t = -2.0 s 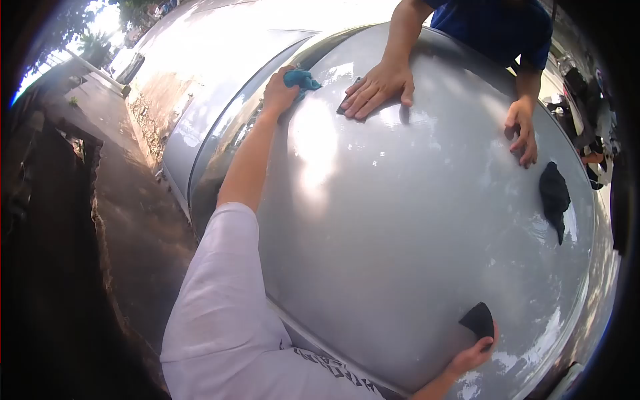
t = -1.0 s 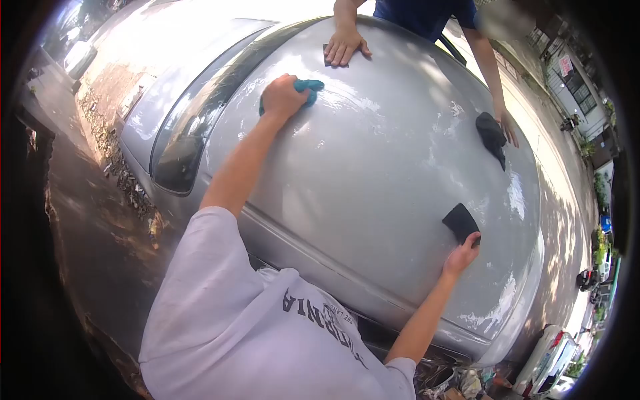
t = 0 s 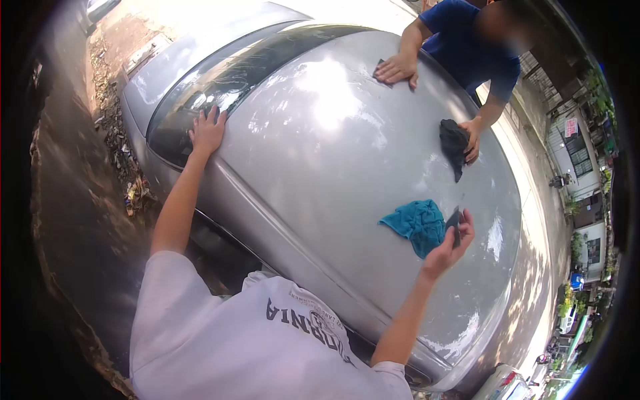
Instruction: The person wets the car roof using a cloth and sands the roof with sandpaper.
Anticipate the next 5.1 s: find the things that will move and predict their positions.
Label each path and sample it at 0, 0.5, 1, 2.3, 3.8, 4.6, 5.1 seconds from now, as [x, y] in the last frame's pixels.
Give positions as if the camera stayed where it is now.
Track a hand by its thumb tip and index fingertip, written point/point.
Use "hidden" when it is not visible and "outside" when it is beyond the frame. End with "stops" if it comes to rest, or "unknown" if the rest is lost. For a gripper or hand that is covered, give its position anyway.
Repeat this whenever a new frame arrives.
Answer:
black sandpaper sheet: [454, 226] [325, 84] [249, 130] [304, 116] [234, 127] [258, 146] [287, 121]
right hand: [452, 228]/[459, 219] [304, 89]/[319, 74] [230, 149]/[237, 124] [282, 126]/[298, 106] [218, 146]/[224, 123] [246, 162]/[257, 134] [272, 140]/[275, 115]

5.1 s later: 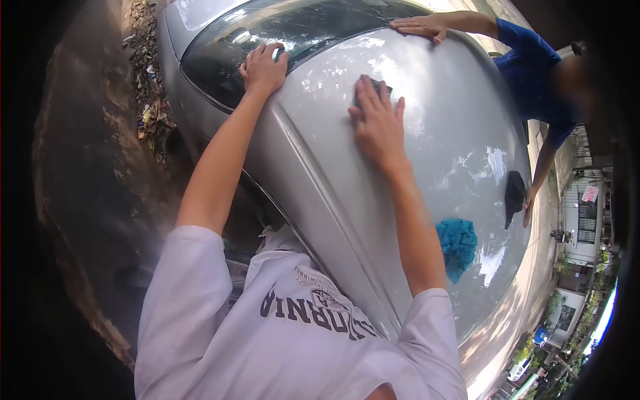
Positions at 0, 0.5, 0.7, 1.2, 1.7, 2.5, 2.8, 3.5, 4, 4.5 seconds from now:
black sandpaper sheet: [373, 94] [443, 140] [420, 137] [359, 144] [370, 170] [441, 133] [430, 139] [297, 98] [321, 94] [349, 101]
left hand: [287, 54]/[280, 44] [287, 54]/[281, 44] [284, 53]/[277, 43] [283, 47]/[275, 40] [309, 78]/[295, 52] [301, 61]/[290, 47] [271, 83]/[262, 64] [263, 84]/[252, 69] [257, 83]/[251, 69] [251, 86]/[247, 74]
right hand: [350, 108]/[361, 82] [421, 137]/[440, 123] [390, 134]/[418, 124] [327, 148]/[362, 129] [311, 191]/[343, 160] [404, 134]/[424, 117] [410, 147]/[427, 129] [291, 107]/[295, 81] [312, 111]/[321, 84] [332, 116]/[352, 92]

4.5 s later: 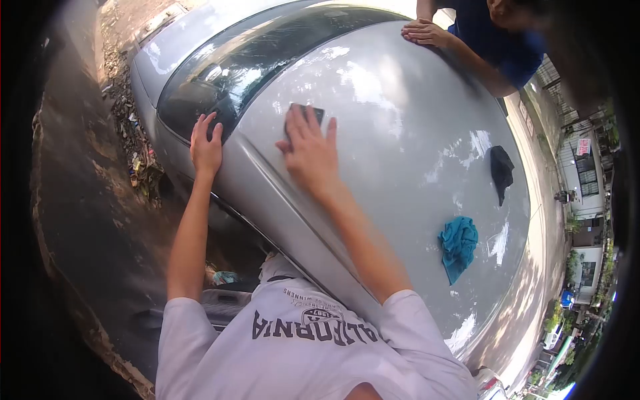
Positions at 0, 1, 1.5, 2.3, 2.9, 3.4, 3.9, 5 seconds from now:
teal cloth: [458, 245] [458, 245] [458, 245] [465, 322] [454, 143] [478, 274] stops
black sandpaper sheet: [305, 120] [331, 122] [358, 207] [452, 348] [456, 346] [454, 346] [373, 166] [341, 68]
left hand: [218, 124]/[213, 113] [215, 123]/[212, 114] [366, 153]/[373, 131] [464, 317]/[469, 313] [458, 154]/[454, 141] [453, 193]/[459, 170] [289, 89]/[277, 71] [232, 95]/[222, 85]
right hand: [292, 138]/[307, 111] [313, 134]/[332, 111] [335, 226]/[358, 199] [452, 339]/[458, 342] [457, 336]/[461, 341] [457, 339]/[460, 342] [354, 188]/[371, 158] [307, 81]/[319, 64]

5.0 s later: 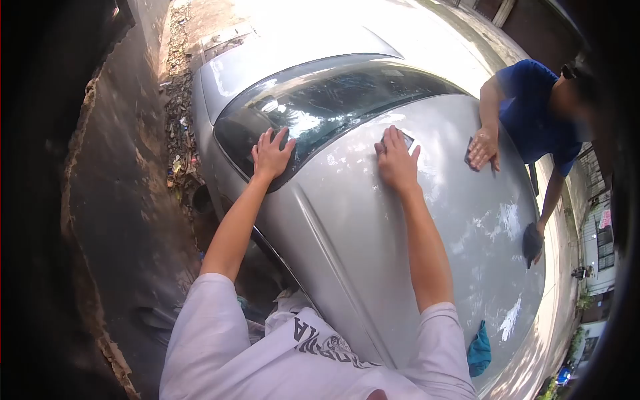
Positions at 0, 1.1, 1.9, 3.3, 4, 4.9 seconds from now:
black sandpaper sheet: [399, 142] [343, 230] [323, 212] [367, 132] [443, 177] [471, 192]
left hand: [294, 142]/[286, 128] [294, 137]/[283, 127] [290, 135]/[281, 126] [285, 136]/[279, 129] [283, 131]/[277, 127] [298, 141]/[291, 127]
right hand: [367, 149]/[380, 133] [325, 244]/[323, 216] [306, 229]/[309, 202] [344, 136]/[363, 123] [412, 164]/[429, 159] [448, 180]/[465, 177]

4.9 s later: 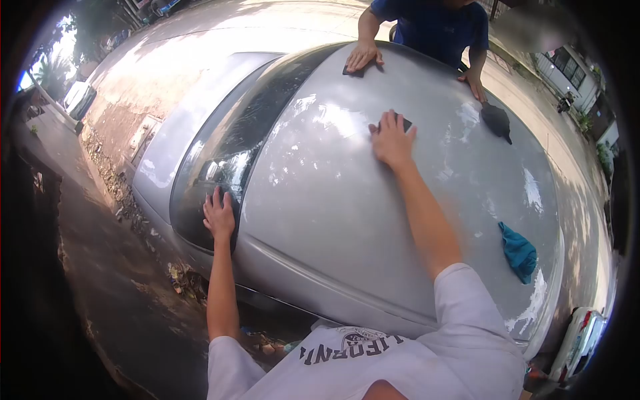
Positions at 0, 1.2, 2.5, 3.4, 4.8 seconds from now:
black sandpaper sheet: [396, 126] [323, 204] [313, 167] [275, 159] [317, 87]
right hand: [366, 133]/[381, 118] [316, 221]/[319, 191] [292, 186]/[301, 160] [269, 179]/[267, 159] [291, 101]/[299, 89]

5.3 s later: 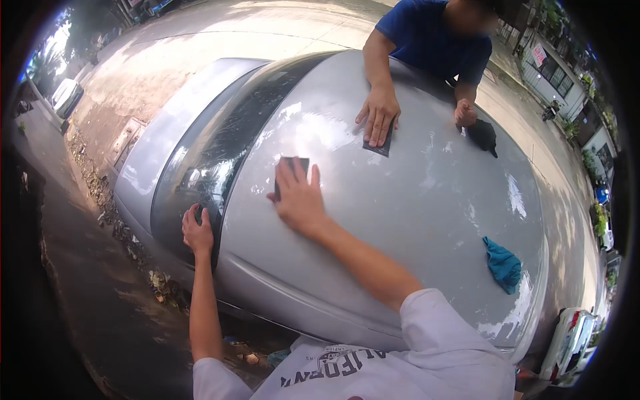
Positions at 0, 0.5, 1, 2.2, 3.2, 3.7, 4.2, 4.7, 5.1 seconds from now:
black sandpaper sheet: [292, 174] [287, 247] [301, 201] [429, 279] [331, 247] [312, 222] [325, 253] [304, 196] [310, 203]
left hand: [204, 210]/[195, 206] [205, 209]/[195, 205] [204, 210]/[195, 205] [313, 212]/[298, 191] [236, 206]/[221, 197] stops
right hand: [268, 200]/[279, 173] [281, 261]/[280, 230] [279, 222]/[288, 194] [434, 278]/[440, 269] [331, 262]/[320, 239] [312, 255]/[306, 227] [312, 270]/[308, 242] [302, 225]/[301, 197] [298, 224]/[304, 198]

